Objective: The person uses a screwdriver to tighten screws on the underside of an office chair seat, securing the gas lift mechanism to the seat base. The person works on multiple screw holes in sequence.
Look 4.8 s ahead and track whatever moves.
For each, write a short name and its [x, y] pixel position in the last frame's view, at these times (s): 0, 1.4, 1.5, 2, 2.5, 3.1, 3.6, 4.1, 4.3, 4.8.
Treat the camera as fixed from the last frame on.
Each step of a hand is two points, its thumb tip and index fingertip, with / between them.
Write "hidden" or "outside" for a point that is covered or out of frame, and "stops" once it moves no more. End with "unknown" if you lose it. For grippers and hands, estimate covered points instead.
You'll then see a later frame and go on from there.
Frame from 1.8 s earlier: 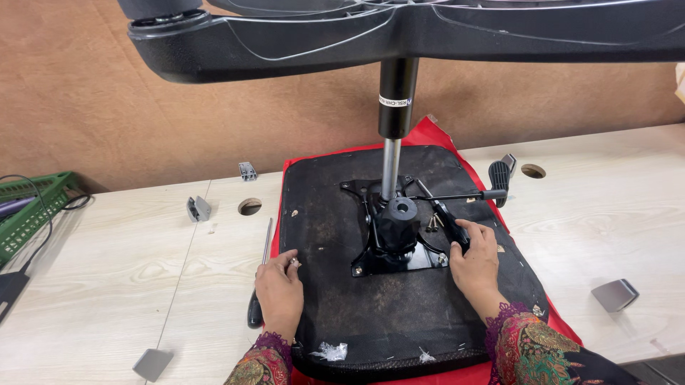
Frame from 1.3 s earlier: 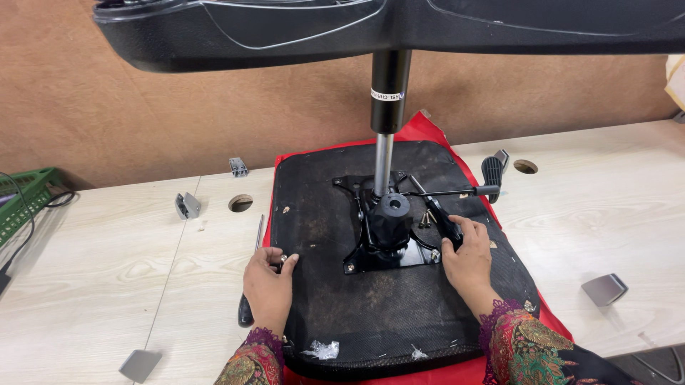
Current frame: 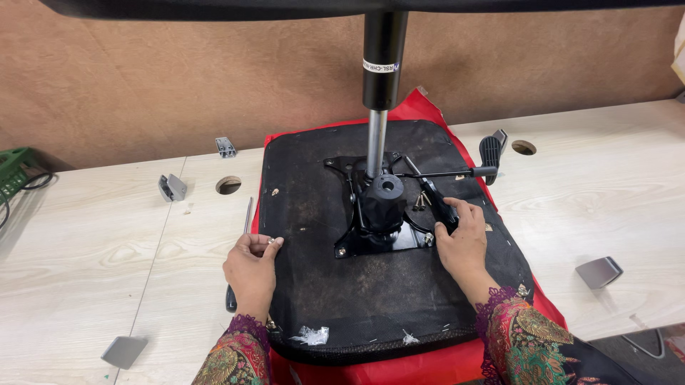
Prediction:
short black-handled screwdriver: [431, 192] [420, 175] [420, 175] [420, 175] [420, 175] [420, 175] [435, 191] [439, 187] [454, 182] [472, 165]
metal screw: [272, 242] [347, 201] [370, 199] [436, 187] [425, 195] [414, 202] hidden hidden hidden hidden
left hand: [279, 241]/[271, 246] [344, 210]/[342, 199] [365, 204]/[366, 191] [340, 217]/[335, 197] [338, 241]/[329, 226] [343, 245]/[339, 233] [361, 255]/[352, 242] [359, 255]/[352, 239] [373, 256]/[365, 241] [444, 254]/[440, 227]
right hand: [438, 225]/[446, 200] [426, 186]/[427, 176] [396, 190]/[397, 180] [430, 185]/[434, 180] [413, 207]/[413, 199] [422, 203]/[421, 198] [445, 220]/[455, 199] [466, 200]/[483, 187] [488, 173]/[510, 153] [503, 138]/[518, 110]

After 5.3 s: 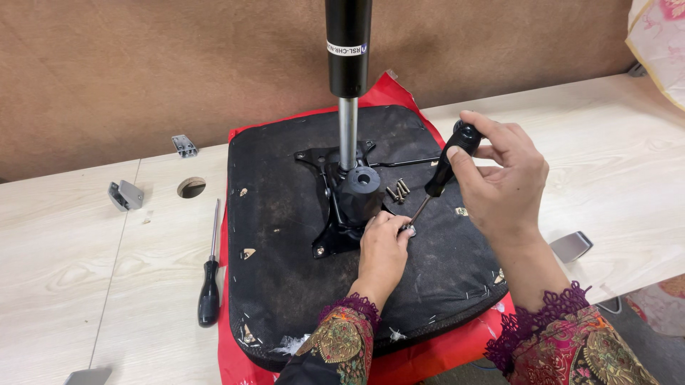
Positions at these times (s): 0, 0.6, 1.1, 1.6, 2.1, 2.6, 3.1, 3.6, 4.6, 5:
short black-handled screwdriver: [441, 178] [436, 174] [428, 165] [431, 161] hidden [448, 181] [455, 148] [447, 141] [447, 163] hidden
right hand: [455, 147]/[463, 111] [428, 157]/[441, 130] [427, 147]/[423, 126] [419, 145]/[414, 130] [422, 146]/[418, 136] [430, 147]/[415, 137] [429, 140]/[427, 133] [446, 141]/[421, 141] [439, 127]/[435, 141] [444, 126]/[416, 147]

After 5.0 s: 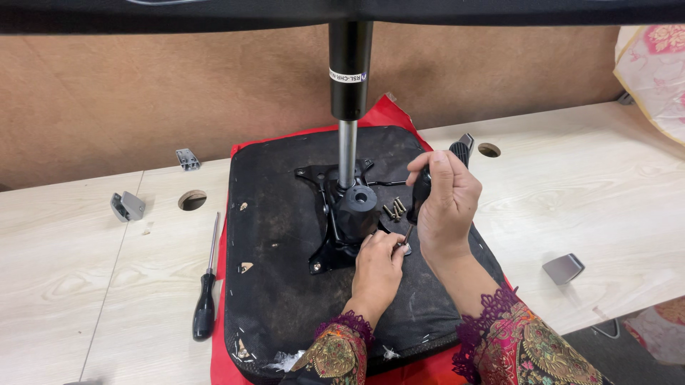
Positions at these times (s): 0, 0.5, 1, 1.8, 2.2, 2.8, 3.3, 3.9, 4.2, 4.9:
short black-handled screwdriver: [417, 203] [421, 194] [410, 202] [411, 211] [405, 203] [409, 209] [413, 205] [412, 210] [405, 212] [409, 208]
right hand: [439, 152]/[412, 170] [399, 174]/[411, 183] [422, 159]/[400, 184] [421, 160]/[408, 172] [407, 165]/[397, 196] [407, 160]/[410, 173] [428, 151]/[407, 174] [415, 159]/[423, 174] [402, 165]/[396, 173] [410, 170]/[402, 195]

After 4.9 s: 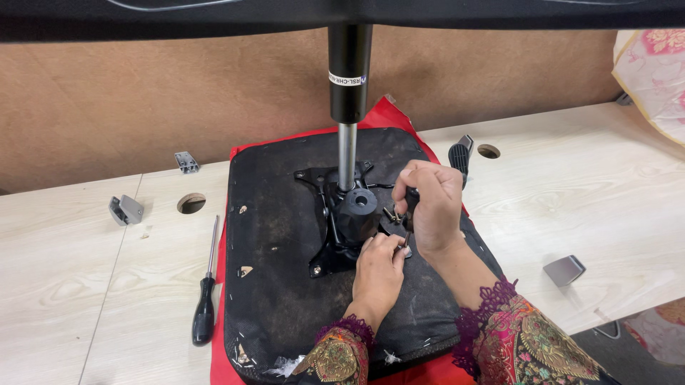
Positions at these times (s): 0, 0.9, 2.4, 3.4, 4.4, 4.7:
right hand: [411, 172]/[403, 197] [412, 167]/[407, 164] [420, 167]/[399, 186] [404, 177]/[410, 187] [428, 169]/[423, 177] [433, 158]/[428, 170]

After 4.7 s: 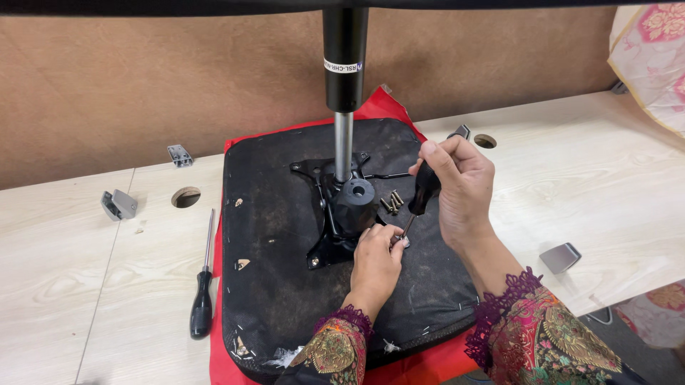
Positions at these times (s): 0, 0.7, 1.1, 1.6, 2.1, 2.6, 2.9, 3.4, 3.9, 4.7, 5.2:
short black-handled screwdriver: [421, 197] [433, 199] [431, 202] [422, 202] [420, 204] [419, 196] [424, 194] [448, 196] [436, 229] [433, 228] [440, 238]
long black-handled flathead screwdriver: [204, 272] [204, 272] [204, 272] [204, 272] [204, 272] [204, 272] [204, 272] [204, 272] [203, 276] [210, 246] [329, 211]
left hand: [404, 241]/[401, 236] [406, 243]/[404, 236] [406, 242]/[403, 236] [406, 243]/[402, 236] [405, 243]/[401, 236] [405, 243]/[401, 236] [405, 243]/[402, 236] [330, 238]/[329, 243] [213, 288]/[194, 285] [229, 246]/[227, 259] [330, 199]/[343, 203]
right hand: [431, 145]/[426, 157] [464, 146]/[427, 163] [461, 151]/[427, 167] [441, 148]/[426, 167] [428, 156]/[409, 171] [428, 134]/[427, 156] [454, 128]/[420, 151] [442, 177]/[445, 174] [425, 229]/[435, 208] [421, 215]/[437, 198] [380, 244]/[374, 216]

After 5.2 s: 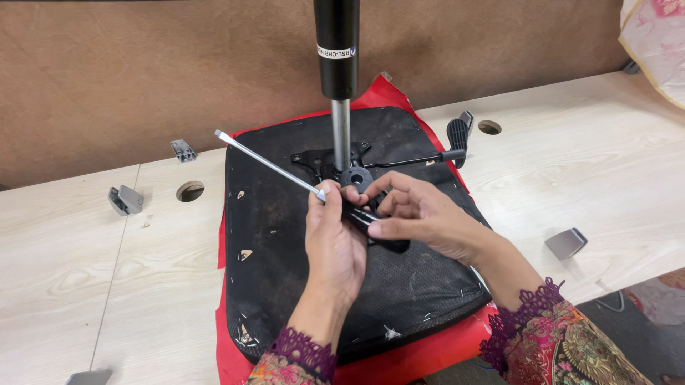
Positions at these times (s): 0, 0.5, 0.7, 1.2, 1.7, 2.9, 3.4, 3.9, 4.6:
short black-handled screwdriver: [441, 223] [449, 235] stops
long black-handled flathead screwdriver: [323, 196] [439, 124] [504, 118] [466, 156] [450, 163] [431, 154] stops
left hand: [326, 185]/[339, 189] [404, 217]/[399, 194] [407, 245]/[399, 220] [409, 232]/[399, 221] stops
right hand: [376, 228]/[371, 201] [513, 118]/[511, 112] [603, 74]/[606, 81] [485, 110]/[507, 112] [467, 124]/[488, 125] [427, 139]/[450, 70] [428, 132]/[462, 68] [428, 114]/[463, 77] [424, 111]/[446, 81]

